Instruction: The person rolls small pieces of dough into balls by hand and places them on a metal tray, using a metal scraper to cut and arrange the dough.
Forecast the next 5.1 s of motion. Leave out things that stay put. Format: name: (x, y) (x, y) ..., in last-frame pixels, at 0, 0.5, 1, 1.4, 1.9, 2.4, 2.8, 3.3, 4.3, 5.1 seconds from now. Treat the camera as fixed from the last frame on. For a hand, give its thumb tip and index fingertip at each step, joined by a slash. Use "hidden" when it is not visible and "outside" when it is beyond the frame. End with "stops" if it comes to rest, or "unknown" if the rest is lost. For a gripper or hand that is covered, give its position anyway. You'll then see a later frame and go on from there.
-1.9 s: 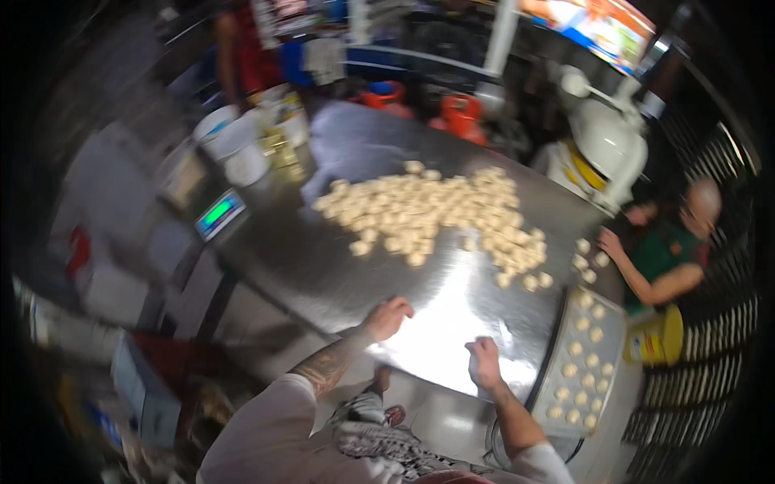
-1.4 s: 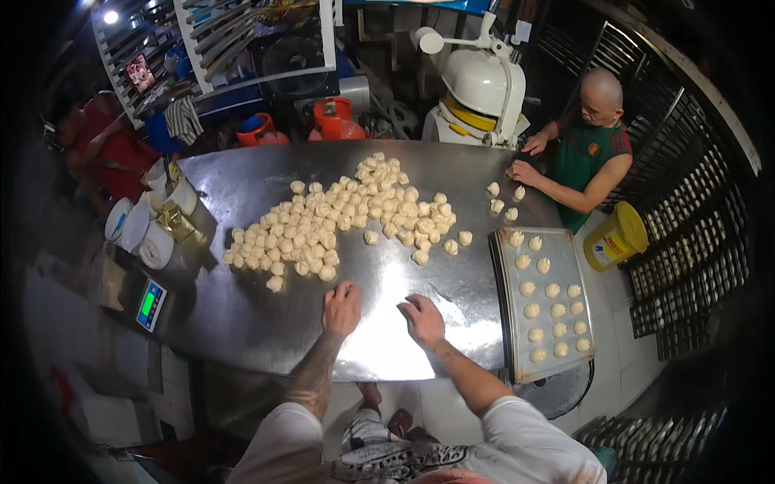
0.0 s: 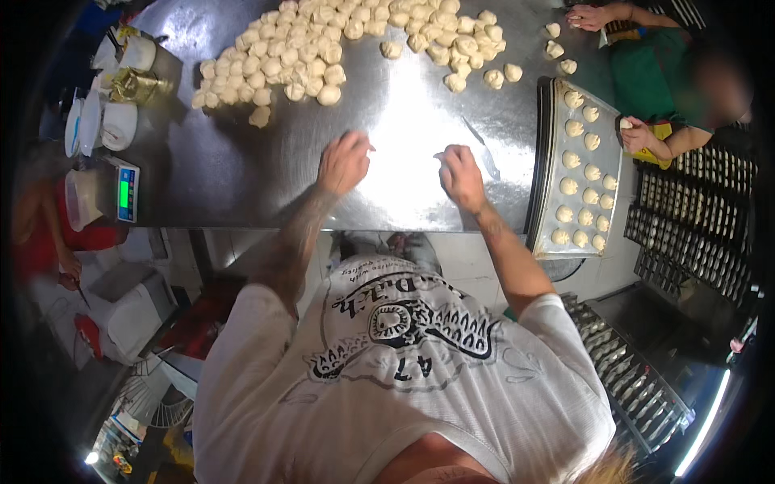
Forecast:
small metal knife: (482, 149) (482, 149) (472, 163) (454, 176) (465, 198) (431, 192) (386, 174) (364, 150) (498, 143) hidden
dough ball: hidden hidden (365, 152) (365, 152) (365, 152) (368, 151) (368, 153) (366, 162) (515, 227) (572, 239)
dough ball: hidden hidden (444, 164) (444, 168) (445, 170) (448, 174) (448, 174) (448, 174) (538, 244) (587, 236)
left hand: (368, 149)/(375, 145) (385, 137)/(389, 130) (435, 172)/(432, 147) (436, 174)/(432, 157) (437, 176)/(432, 156) (391, 175)/(368, 146) (376, 165)/(365, 148) (379, 170)/(371, 153) (497, 229)/(498, 211) (495, 177)/(519, 188)
right hand: (446, 161)/(439, 152) (431, 145)/(435, 134) (473, 177)/(478, 179) (459, 194)/(452, 174) (469, 207)/(460, 188) (444, 200)/(435, 179) (403, 186)/(393, 165) (395, 176)/(382, 155) (525, 246)/(536, 230) (494, 234)/(497, 198)

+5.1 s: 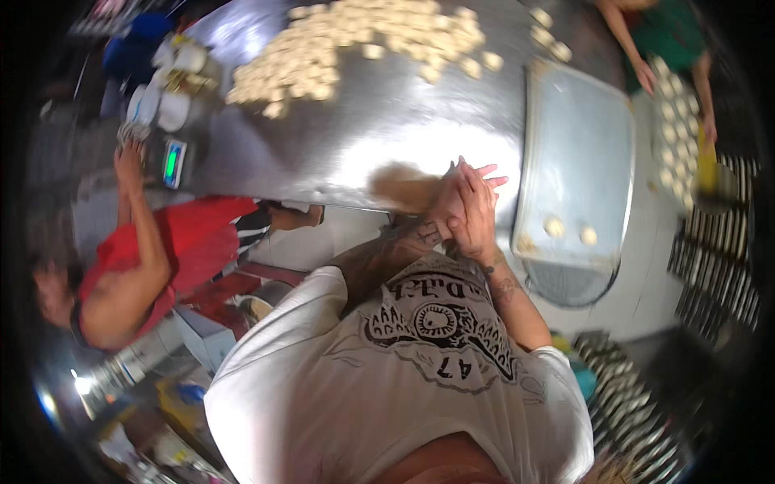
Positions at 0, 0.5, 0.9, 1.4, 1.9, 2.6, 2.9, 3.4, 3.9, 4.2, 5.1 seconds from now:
left hand: (458, 157)/(494, 172) (323, 66)/(311, 57) (336, 91)/(327, 85) (364, 160)/(367, 155) (351, 157)/(355, 149) (348, 158)/(354, 150) (357, 145)/(366, 134) (354, 162)/(361, 155) (355, 151)/(363, 147) (356, 159)/(364, 155) (368, 144)/(375, 139)
right hand: (451, 210)/(457, 176) (339, 67)/(346, 56) (404, 111)/(412, 107) (400, 178)/(391, 167) (410, 172)/(402, 164) (399, 168)/(394, 163) (393, 156)/(388, 149) (410, 172)/(407, 165) (416, 161)/(409, 155) (412, 170)/(407, 166) (411, 152)/(403, 145)

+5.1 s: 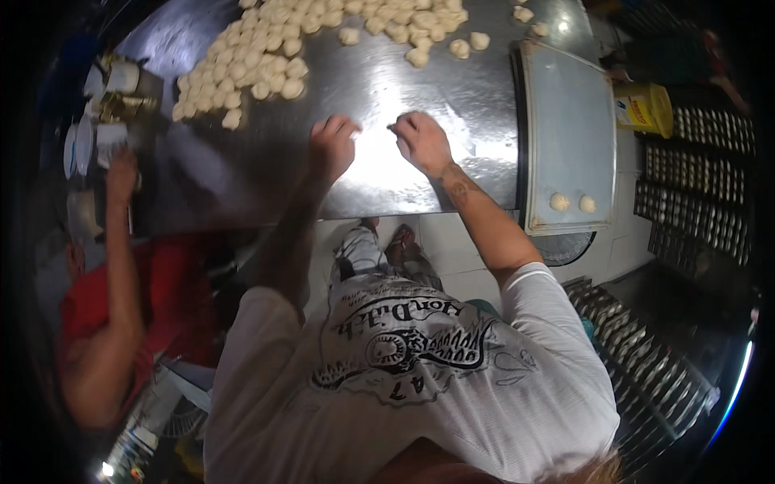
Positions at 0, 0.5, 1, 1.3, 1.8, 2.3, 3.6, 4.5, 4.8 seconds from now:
small metal knife: hidden (448, 103) (448, 103) (449, 129) (427, 166) (436, 172) (355, 152) (444, 107) (444, 107)
dough ball: hidden hidden (344, 146) (336, 148) (336, 148) (336, 148) (351, 151) (408, 166) (546, 168)
dough ball: hidden hidden (414, 139) (410, 137) (410, 146) (412, 148) (417, 151) (438, 167) (605, 205)
left hand: (347, 139)/(355, 133) (358, 143)/(364, 141) (351, 142)/(352, 131) (406, 156)/(402, 132) (411, 159)/(403, 139) (413, 159)/(405, 143) (358, 161)/(345, 147) (409, 174)/(397, 156) (535, 177)/(533, 155)
right hand: (399, 142)/(390, 135) (402, 144)/(395, 133) (436, 118)/(456, 108) (451, 145)/(458, 145) (440, 180)/(428, 162) (444, 182)/(434, 164) (375, 173)/(363, 153) (437, 180)/(440, 155) (589, 204)/(602, 195)

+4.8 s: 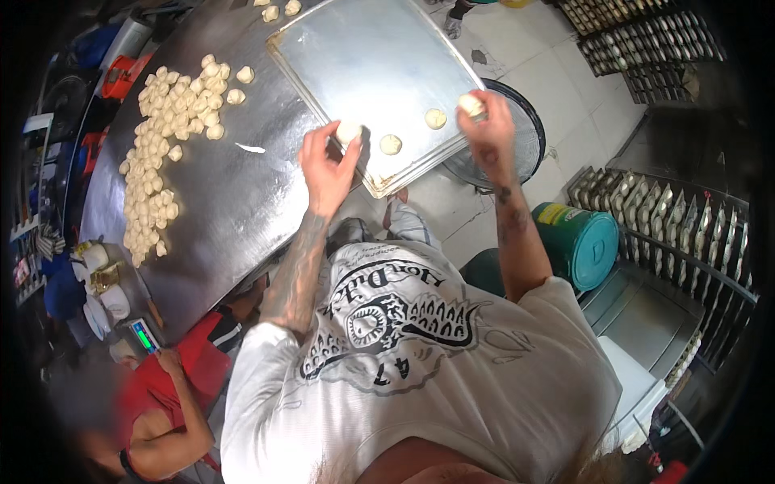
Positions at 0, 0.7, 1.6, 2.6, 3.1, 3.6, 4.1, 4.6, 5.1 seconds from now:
dough ball: (349, 131) (366, 124) stops
left hand: (356, 142)/(339, 126) (392, 158)/(371, 131) (220, 190)/(245, 166) (241, 200)/(239, 196) (248, 226)/(247, 218) (229, 211)/(227, 204) (231, 210)/(230, 203) (237, 227)/(236, 221) (236, 225)/(238, 217)
right hand: (453, 117)/(464, 97) (435, 130)/(446, 105) (241, 204)/(233, 178) (256, 205)/(245, 202) (276, 204)/(266, 205) (247, 194)/(239, 194) (249, 196)/(239, 195) (270, 203)/(258, 206) (273, 192)/(262, 196)

